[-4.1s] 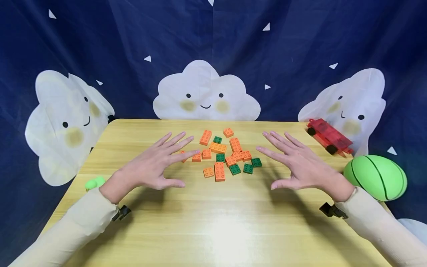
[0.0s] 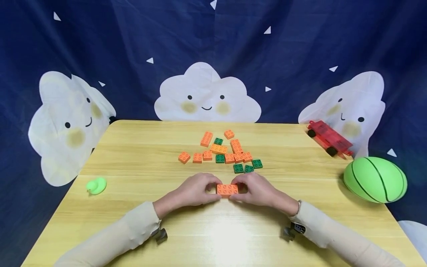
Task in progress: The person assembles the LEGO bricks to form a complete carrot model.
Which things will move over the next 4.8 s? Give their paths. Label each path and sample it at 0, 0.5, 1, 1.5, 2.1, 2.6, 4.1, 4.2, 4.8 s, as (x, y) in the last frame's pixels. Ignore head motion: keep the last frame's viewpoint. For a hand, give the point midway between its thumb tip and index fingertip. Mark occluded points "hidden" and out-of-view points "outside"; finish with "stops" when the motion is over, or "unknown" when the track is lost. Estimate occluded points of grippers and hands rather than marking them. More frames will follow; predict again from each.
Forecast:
long orange brick: (228, 190) (225, 184) stops
long light orange brick: (219, 149) (219, 149) (219, 149) (219, 149) (219, 150) (220, 150) (211, 171) (212, 174) (215, 177)
left hand: (221, 193) (219, 189) (219, 189) (220, 178) (221, 151) (219, 149) (216, 175) (217, 177) (219, 181)
right hand: (229, 195) (225, 190) (225, 189) (224, 184) stops

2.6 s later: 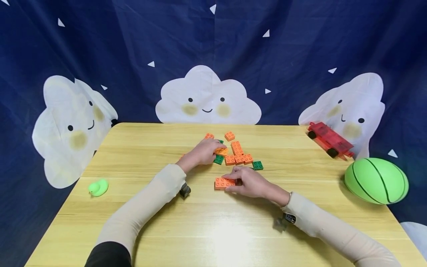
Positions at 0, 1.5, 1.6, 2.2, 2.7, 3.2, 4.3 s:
long light orange brick: (221, 151) (212, 172) (213, 175) (215, 179) stops
left hand: (219, 151) (217, 176) (218, 178) (220, 182) stops

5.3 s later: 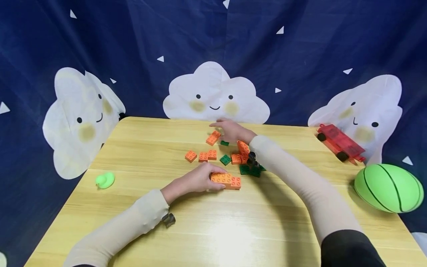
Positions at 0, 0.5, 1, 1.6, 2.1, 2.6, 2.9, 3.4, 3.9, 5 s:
long orange brick: (213, 138) (212, 139) (217, 132) (245, 146) (248, 171) (242, 177) stops
left hand: (226, 182) (226, 183) (226, 183) (226, 183) (226, 183) (226, 183) (226, 183) (226, 184) (226, 185) (217, 161)
right hand: (213, 133) (210, 141) (212, 134) (238, 149) (239, 174) (233, 182) (232, 182) stops

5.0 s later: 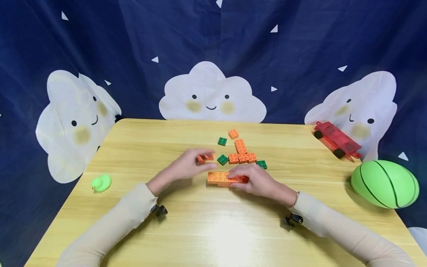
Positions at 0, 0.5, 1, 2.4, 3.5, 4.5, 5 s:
small orange square brick: hidden (188, 157) (186, 160) (210, 172) stops
left hand: (214, 161) (187, 158) (185, 165) (213, 177) (215, 179) stops

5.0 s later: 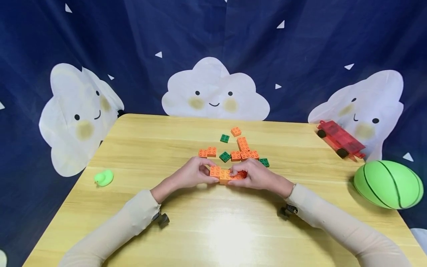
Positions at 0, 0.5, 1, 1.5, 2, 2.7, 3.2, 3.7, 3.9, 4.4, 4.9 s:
small orange square brick: (245, 155) (245, 155) (245, 155) (245, 154) (246, 155) (246, 171) stops
left hand: (217, 178) (222, 178) (230, 178) (231, 180) stops
right hand: (232, 184) (231, 182) (244, 156) (243, 158) (244, 159) (241, 173) (241, 175) stops

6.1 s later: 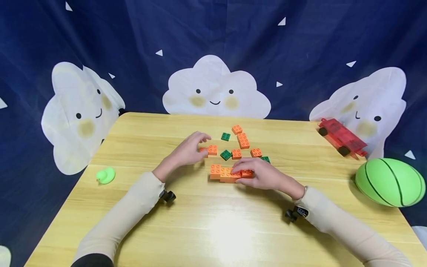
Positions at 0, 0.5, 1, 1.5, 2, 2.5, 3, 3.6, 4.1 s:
small orange square brick: (203, 151) (204, 153) (202, 156) (223, 159) (226, 167) stops
left hand: (209, 148) (204, 154) (204, 157) (223, 160) (227, 170) (226, 172) stops

